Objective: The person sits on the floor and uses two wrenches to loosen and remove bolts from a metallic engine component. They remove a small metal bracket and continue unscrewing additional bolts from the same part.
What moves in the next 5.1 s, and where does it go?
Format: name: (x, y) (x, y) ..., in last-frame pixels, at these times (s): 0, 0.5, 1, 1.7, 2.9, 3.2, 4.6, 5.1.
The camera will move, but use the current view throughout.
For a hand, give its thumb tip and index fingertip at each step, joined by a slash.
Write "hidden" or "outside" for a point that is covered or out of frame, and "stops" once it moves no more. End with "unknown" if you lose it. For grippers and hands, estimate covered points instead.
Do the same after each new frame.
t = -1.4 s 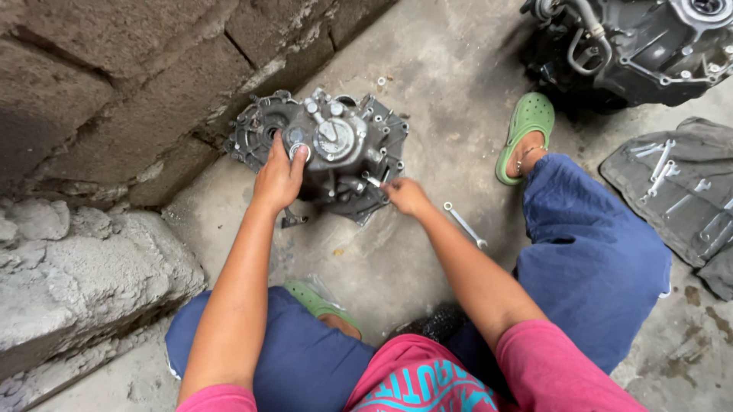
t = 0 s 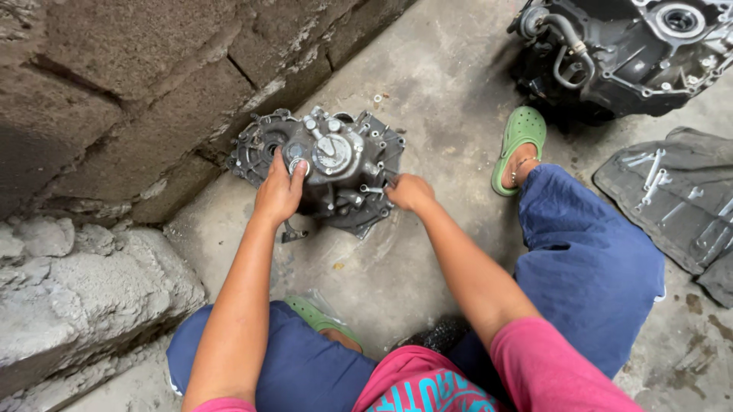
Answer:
small silver combination wrench: (387, 191) (376, 212) (383, 205) (372, 213) (374, 214) (386, 191) (387, 198) (374, 212)
right hand: (381, 188)/(389, 188) (367, 203)/(364, 210) (371, 201)/(376, 202) (365, 201)/(361, 206) (368, 205)/(369, 216) (382, 190)/(393, 186) (383, 196)/(389, 198) (368, 205)/(365, 212)

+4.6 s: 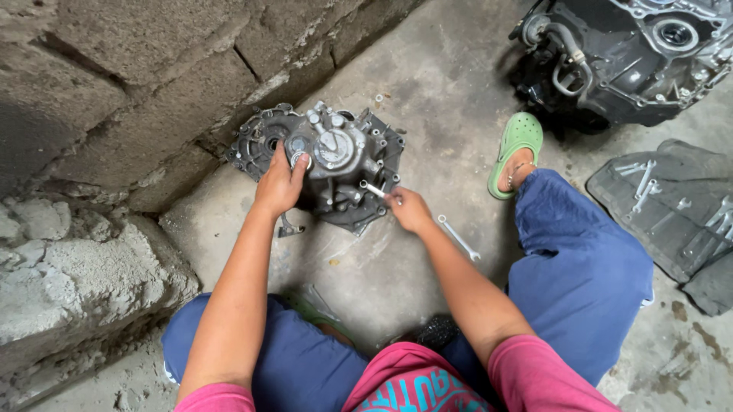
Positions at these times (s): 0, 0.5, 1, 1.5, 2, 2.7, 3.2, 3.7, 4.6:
small silver combination wrench: (385, 197) (372, 210) (382, 198) (382, 200) (381, 202) (387, 189) (371, 211) (387, 188) (386, 189)
right hand: (382, 195)/(387, 197) (366, 203)/(363, 210) (381, 196)/(384, 195) (376, 198)/(377, 196) (376, 199)/(382, 200) (383, 188)/(390, 181) (364, 203)/(364, 217) (381, 185)/(388, 183) (384, 187)/(395, 184)

